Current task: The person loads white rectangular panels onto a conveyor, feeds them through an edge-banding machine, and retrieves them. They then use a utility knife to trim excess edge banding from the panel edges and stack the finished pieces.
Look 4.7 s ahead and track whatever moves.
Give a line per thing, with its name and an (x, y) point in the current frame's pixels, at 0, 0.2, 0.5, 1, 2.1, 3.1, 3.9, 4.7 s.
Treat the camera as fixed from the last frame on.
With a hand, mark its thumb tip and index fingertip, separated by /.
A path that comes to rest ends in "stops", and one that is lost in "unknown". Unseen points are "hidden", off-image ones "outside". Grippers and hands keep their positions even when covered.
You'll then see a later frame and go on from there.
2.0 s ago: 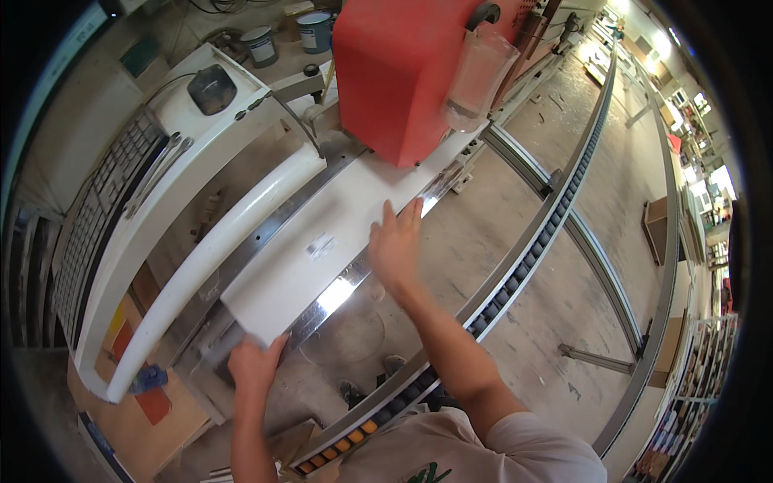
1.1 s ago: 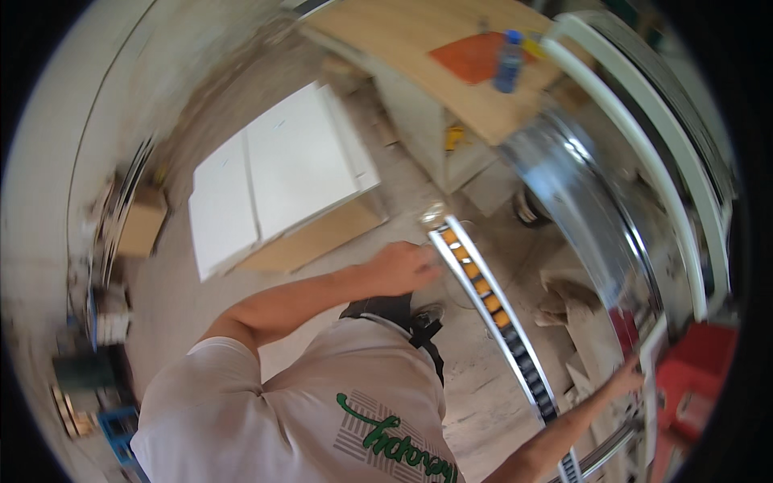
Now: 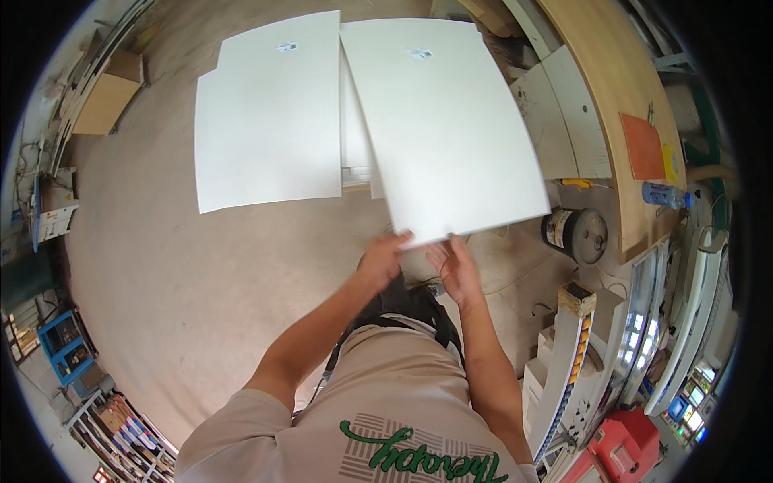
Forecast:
large white rectangular panel: (441, 127) (467, 157) (552, 252) (623, 387) (628, 419) (572, 477) (556, 478) outside
white rectangular panel with label: (278, 115) (278, 115) (278, 115) (278, 115) (278, 115) (278, 115) (278, 115) (314, 143)
left hand: (407, 233)/(409, 243) (450, 279)/(447, 291) (407, 111)/(377, 122) (588, 209)/(559, 198) (602, 325)/(585, 317) (590, 398)/(577, 386) (449, 267)/(430, 269) (329, 217)/(339, 229)
right hand: (455, 239)/(444, 231) (490, 248)/(482, 235) (556, 344)/(553, 318) (571, 410)/(564, 403) (571, 434)/(562, 431) (560, 412)/(566, 422) (551, 445)/(553, 447) (385, 234)/(376, 239)

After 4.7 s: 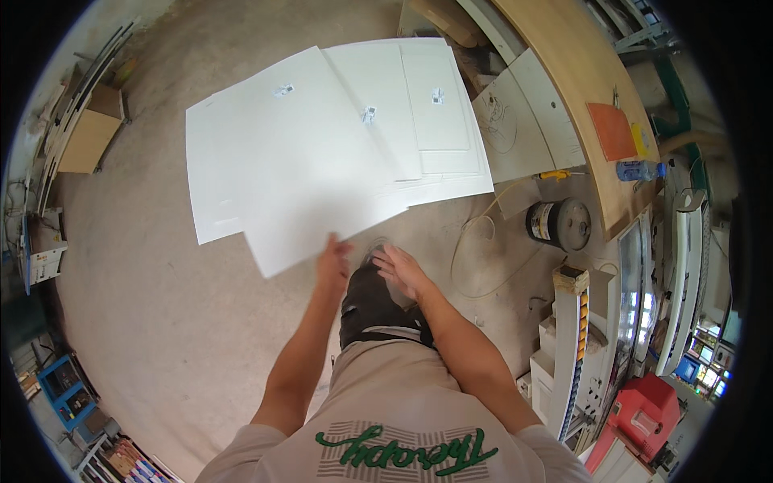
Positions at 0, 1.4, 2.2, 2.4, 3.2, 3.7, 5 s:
white rectangular panel with label: (316, 163) (532, 275) (591, 407) (590, 407) (531, 364) (536, 373) (621, 320)
thin white edge-banding strip: hidden hidden hidden hidden (621, 296) (610, 287) (597, 254)
left hand: (332, 234)/(342, 245) (348, 238)/(312, 221) (574, 342)/(579, 304) (596, 349)/(603, 313) (636, 262)/(643, 255) (622, 248)/(624, 234) (592, 256)/(587, 238)
right hand: (387, 243)/(378, 250) (584, 359)/(570, 353) (479, 463)/(467, 452) (465, 460)/(452, 448) (461, 462)/(446, 451) (472, 468)/(459, 459) (609, 348)/(601, 354)

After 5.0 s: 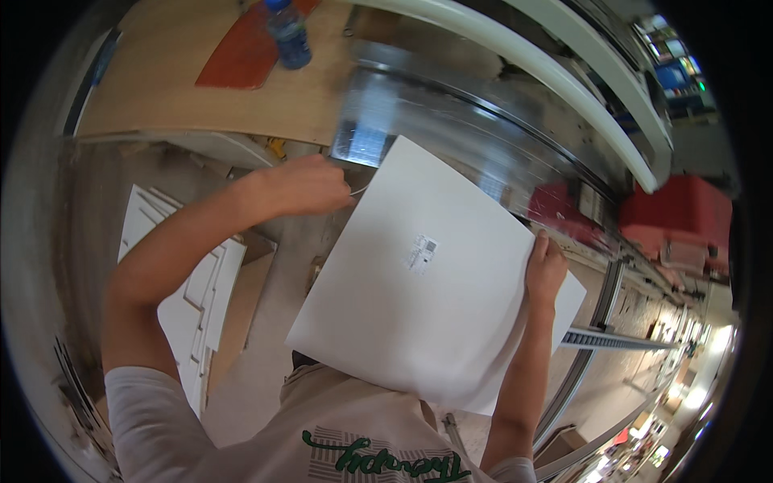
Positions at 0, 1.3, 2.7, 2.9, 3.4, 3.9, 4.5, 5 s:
white rectangular panel with label: (429, 284) (446, 303) (447, 287) (437, 291) (167, 342) (74, 386) (128, 324) (178, 308)
thin white edge-banding strip: (359, 191) (182, 90) hidden hidden hidden hidden hidden hidden
left hand: (347, 207)/(320, 199) (193, 128)/(188, 129) (381, 216)/(376, 238) (369, 217)/(356, 234) (78, 383)/(72, 347) unknown
right hand: (543, 233)/(543, 242) (554, 243)/(546, 261) (527, 379)/(523, 387) (526, 388)/(516, 385) (435, 327)/(435, 314) (153, 344)/(164, 328) (137, 292)/(147, 279) (236, 9)/outside

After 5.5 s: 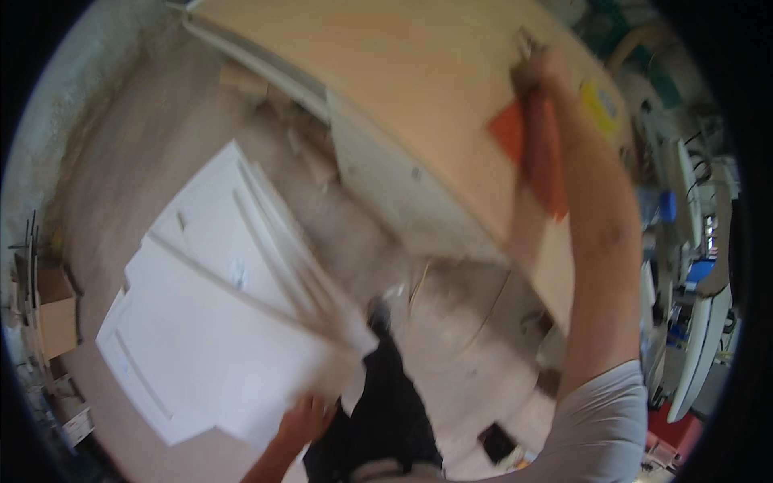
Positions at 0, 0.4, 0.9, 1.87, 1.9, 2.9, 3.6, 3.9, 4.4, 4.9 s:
white rectangular panel with label: (230, 344) (239, 367) (290, 398) (302, 391) stops
utility knife: (527, 48) (495, 294) (353, 388) (342, 377) (341, 376) (338, 372) (340, 374) (343, 376) stops
left hand: (329, 405)/(316, 395) (318, 307)/(309, 306) (326, 353)/(321, 352) (318, 349)/(308, 351) stops
right hand: (526, 48)/(534, 55) (474, 304)/(466, 295) (345, 380)/(349, 385) (334, 365)/(342, 368) (334, 364)/(342, 368) (337, 352)/(345, 361) (344, 349)/(348, 361) (349, 352)/(347, 365) (352, 350)/(349, 363) (344, 348)/(347, 361)

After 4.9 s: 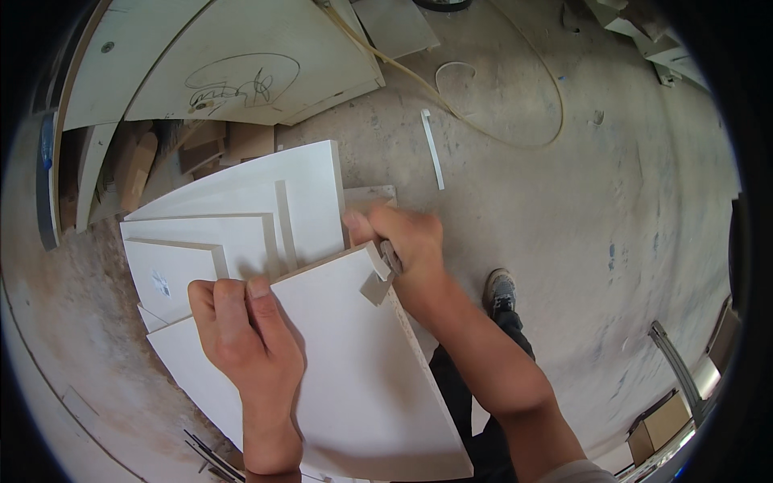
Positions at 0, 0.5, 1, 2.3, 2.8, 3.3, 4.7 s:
white rectangular panel with label: (324, 368) (324, 372) (322, 367) (322, 367) (319, 362) (320, 359) (282, 364)
utility knife: (386, 266) (370, 292) (378, 279) (383, 300) (386, 294) (386, 301) (481, 312)
left hand: (255, 283)/(256, 297) (248, 289)/(256, 304) (253, 289)/(257, 306) (247, 287)/(254, 305) (250, 288)/(255, 307) (251, 286)/(256, 306) (270, 290)/(265, 302)
right hand: (344, 232)/(376, 246) (350, 259)/(372, 260) (345, 222)/(375, 243) (362, 282)/(389, 277) (382, 293)/(386, 272) (368, 294)/(371, 266) (445, 351)/(473, 312)

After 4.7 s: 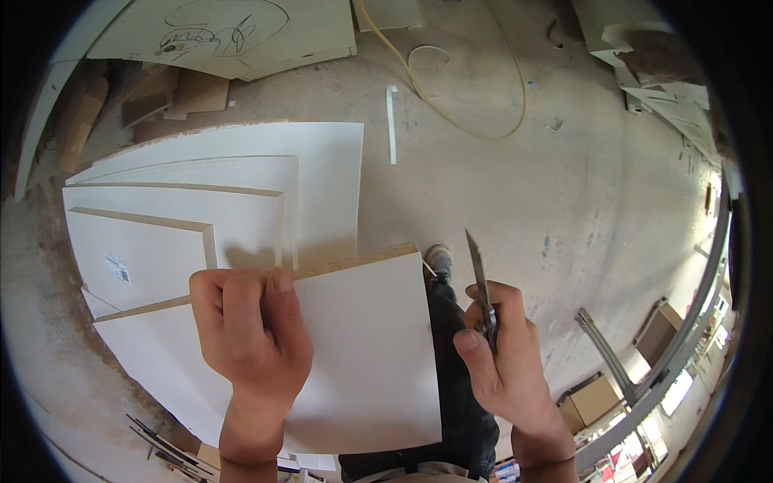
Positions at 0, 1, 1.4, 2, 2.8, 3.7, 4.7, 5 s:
white rectangular panel with label: (296, 356) (297, 336) (297, 335) (292, 338) (285, 327) (288, 328) (297, 337) (309, 347)
utility knife: (483, 296) (452, 207) (445, 209) (476, 301) (454, 298) (454, 298) (540, 283) (475, 298)
left hand: (274, 273)/(269, 287) (285, 291)/(270, 290) (285, 291)/(267, 292) (288, 301)/(270, 295) (284, 305)/(267, 293) (285, 306)/(266, 295) (273, 292)/(265, 296) (270, 287)/(259, 292)
right hand: (451, 330)/(475, 296) (433, 252)/(434, 256) (441, 261)/(430, 253) (471, 334)/(473, 323) (446, 325)/(447, 307) (446, 325)/(449, 309) (505, 303)/(519, 292) (452, 308)/(469, 302)

